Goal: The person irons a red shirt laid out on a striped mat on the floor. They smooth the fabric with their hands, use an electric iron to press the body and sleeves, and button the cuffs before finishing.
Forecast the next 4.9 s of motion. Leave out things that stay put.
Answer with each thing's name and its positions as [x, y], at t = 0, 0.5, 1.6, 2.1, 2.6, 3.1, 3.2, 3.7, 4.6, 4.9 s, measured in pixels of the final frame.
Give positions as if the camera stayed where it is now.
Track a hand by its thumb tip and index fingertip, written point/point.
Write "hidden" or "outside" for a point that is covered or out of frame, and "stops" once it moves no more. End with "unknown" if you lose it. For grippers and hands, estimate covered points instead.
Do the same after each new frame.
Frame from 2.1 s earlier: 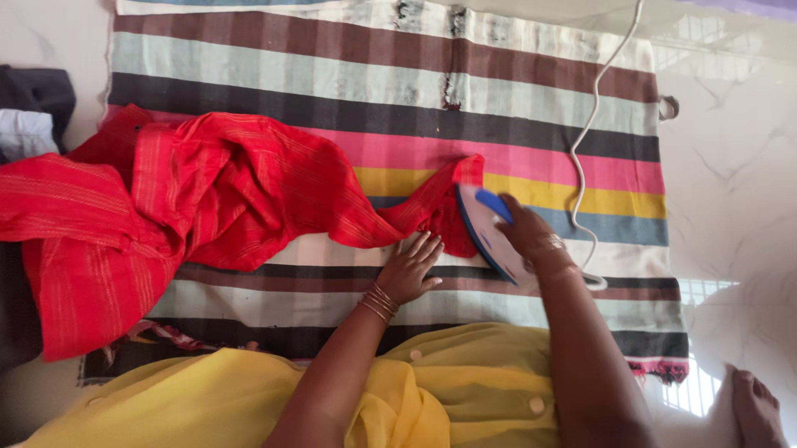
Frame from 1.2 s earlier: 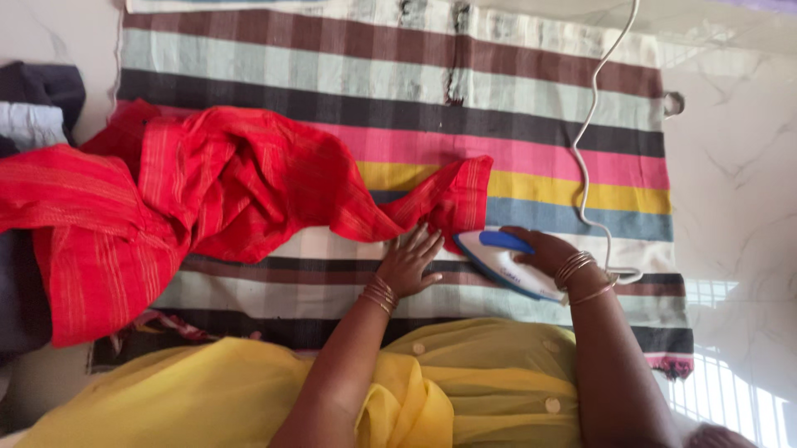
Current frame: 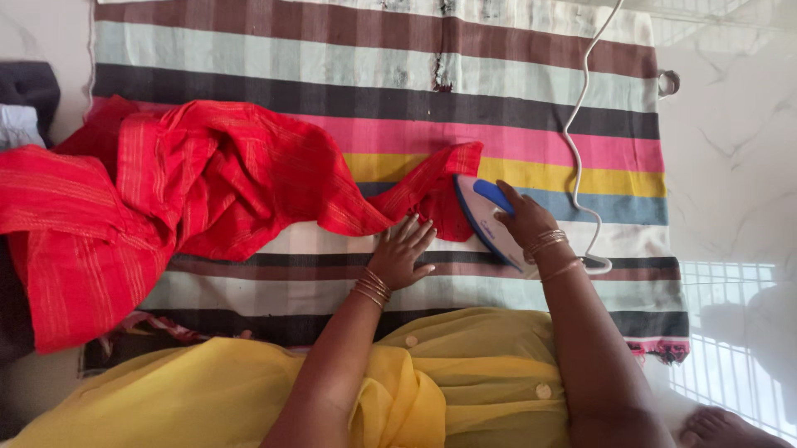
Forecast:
blue and white electric iron: [493, 220] [487, 212] [486, 222] [488, 215] [484, 212] [486, 210] [496, 225] [516, 215] [476, 196] [475, 189]
red striped shirt: [187, 193] [187, 193] [187, 193] [184, 194] [189, 200] [185, 195] [189, 209] stops
left hand: [434, 272]/[432, 232] [433, 273]/[432, 234] [448, 256]/[449, 237] [446, 269]/[445, 261] [444, 249]/[437, 196] [436, 250]/[438, 185] [436, 247]/[438, 182] [434, 246]/[439, 180] [432, 268]/[429, 212] [438, 280]/[423, 228]
right hand: [497, 220]/[500, 186] [487, 208]/[494, 175] [485, 203]/[496, 169] [490, 211]/[491, 176] [490, 213]/[493, 179] [494, 211]/[497, 175] [497, 216]/[501, 180] [516, 208]/[526, 173] [477, 183]/[492, 146] [478, 175]/[497, 145]

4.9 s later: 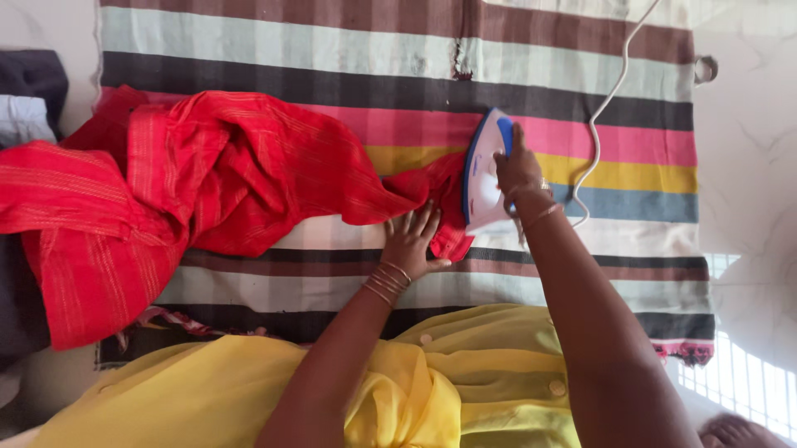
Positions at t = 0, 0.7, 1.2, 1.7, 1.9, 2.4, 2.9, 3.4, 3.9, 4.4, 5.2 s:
blue and white electric iron: [492, 171] [482, 179] [484, 191] [489, 205] [477, 204] [494, 176] [491, 185] [486, 209] [487, 208] [523, 162] [535, 155]
left hand: [450, 262]/[437, 209] [438, 267]/[430, 217] [424, 273]/[412, 223] [420, 274]/[403, 231] [433, 248]/[431, 221] [432, 239]/[435, 209] [431, 243]/[432, 214] stops
right hand: [495, 156]/[517, 124] [492, 157]/[518, 131] [495, 164]/[524, 142] [494, 174]/[522, 150] [484, 177]/[509, 149] [496, 166]/[519, 137] [497, 170]/[519, 139] [490, 189]/[505, 154] [489, 193]/[499, 155] [523, 141]/[533, 110] [544, 150]/[548, 116]

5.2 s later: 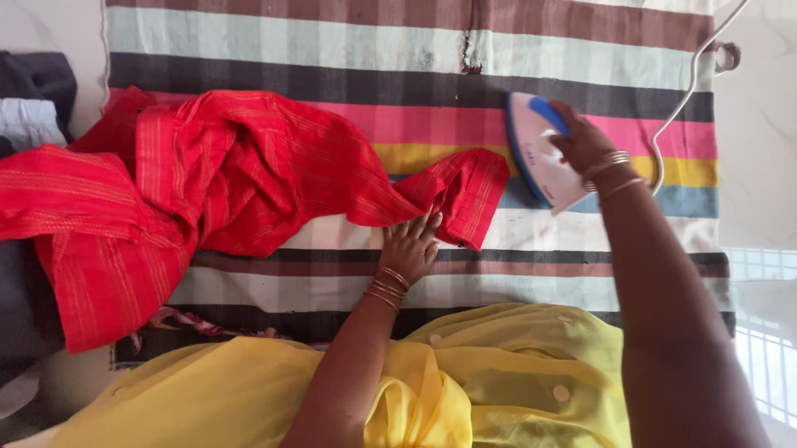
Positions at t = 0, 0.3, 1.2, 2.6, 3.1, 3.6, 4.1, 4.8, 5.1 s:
blue and white electric iron: [544, 149] [556, 111] [608, 172] stops
red striped shirt: [209, 190] [209, 190] [209, 190] [230, 193] [218, 201] [222, 201] [221, 196] stops
left hand: [438, 245]/[439, 214] [436, 244]/[437, 214] [438, 253]/[436, 219] [481, 239]/[468, 235] [485, 236]/[475, 239] [474, 226]/[473, 223] [471, 229]/[470, 227] [464, 232]/[465, 226] [463, 231]/[464, 225]
right hand: [554, 144]/[558, 109] [565, 117]/[593, 74] [583, 205]/[618, 178] [507, 194]/[505, 187] [498, 213]/[490, 205] [490, 225]/[483, 218] [488, 227]/[483, 219] [478, 236]/[477, 228] [478, 235]/[476, 224]

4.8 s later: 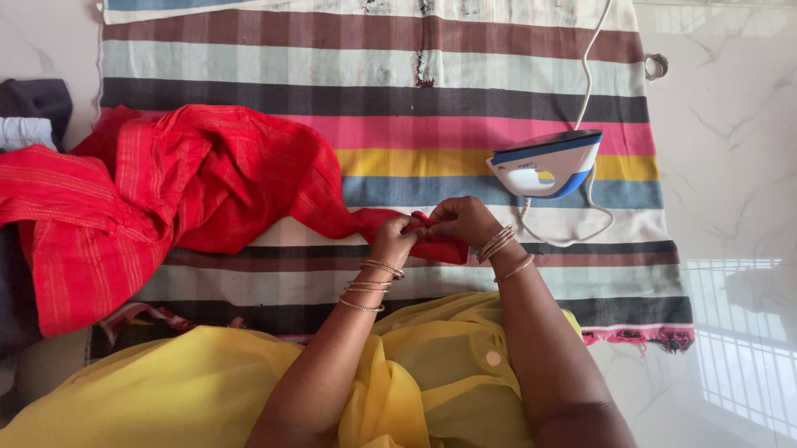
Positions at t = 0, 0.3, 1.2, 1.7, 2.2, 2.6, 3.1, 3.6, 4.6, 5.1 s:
red striped shirt: [187, 194] [187, 196] [192, 197] [190, 197] [189, 198] [191, 195] [199, 202] [198, 193] [197, 206] [229, 198]
left hand: [424, 231]/[425, 226] [422, 230]/[423, 225] [419, 227]/[420, 228] [426, 227]/[425, 210] [422, 227]/[417, 222] [415, 226]/[416, 216] [415, 227]/[409, 225] [414, 222]/[408, 220] [449, 249]/[410, 203] [354, 239]/[342, 203]
right hand: [432, 231]/[431, 224] [431, 230]/[430, 221] [429, 235]/[431, 223] [433, 227]/[428, 219] [430, 223]/[426, 215] [429, 228]/[423, 225] [450, 237]/[454, 171] [433, 238]/[439, 201] [499, 216]/[504, 208] [574, 238]/[577, 232]

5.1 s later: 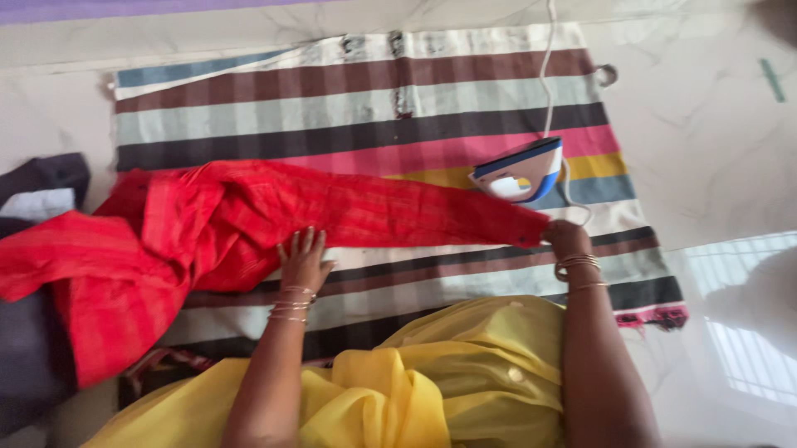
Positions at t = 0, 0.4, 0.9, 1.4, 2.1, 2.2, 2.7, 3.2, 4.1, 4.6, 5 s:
blue and white electric iron: [519, 171] [519, 171] [542, 125] [519, 151] [458, 177] [445, 190] [415, 195] [377, 210] [292, 192] [252, 177] [240, 195]
red striped shirt: [209, 239] [183, 242] stops
left hand: [336, 261]/[320, 228] [347, 261]/[323, 228] [351, 258]/[328, 227] [353, 257]/[331, 226] [353, 255]/[331, 225] [352, 257]/[332, 226] [350, 259]/[329, 226] [321, 252]/[295, 224] [276, 249]/[237, 237] [271, 255]/[233, 245] [270, 254]/[232, 243]
right hand: [543, 230]/[546, 224] [507, 205]/[526, 183] [548, 161]/[572, 152] [553, 174]/[556, 151] [464, 194]/[462, 170] [455, 210]/[448, 184] [430, 217]/[419, 191] [401, 225]/[388, 200] [329, 209]/[319, 184] [291, 191]/[280, 153] [297, 204]/[283, 179]

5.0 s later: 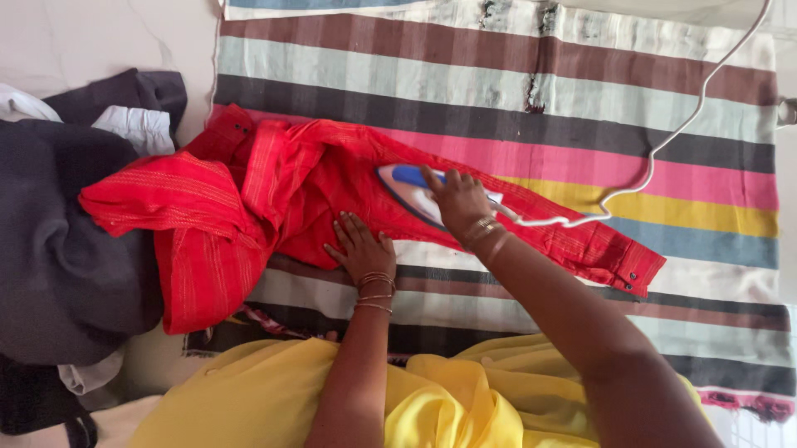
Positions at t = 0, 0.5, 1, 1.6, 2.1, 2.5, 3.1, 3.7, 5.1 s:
blue and white electric iron: [431, 197] [431, 222] [430, 172] [455, 210] [509, 243] [519, 241] [538, 209] [552, 237] [446, 174]
left hand: [381, 237]/[348, 216] [377, 241]/[349, 218] [372, 245]/[346, 219] [371, 248]/[345, 224] [369, 250]/[343, 225] [418, 220]/[406, 194] [424, 171]/[394, 146] [438, 198]/[414, 168] [374, 197]/[361, 170]
right hand: [430, 197]/[423, 167] [432, 221]/[421, 186] [427, 173]/[419, 138] [458, 212]/[442, 186] [515, 246]/[500, 216] [523, 239]/[514, 209] [546, 215]/[539, 185] [565, 243]/[549, 210] [448, 174]/[437, 144]

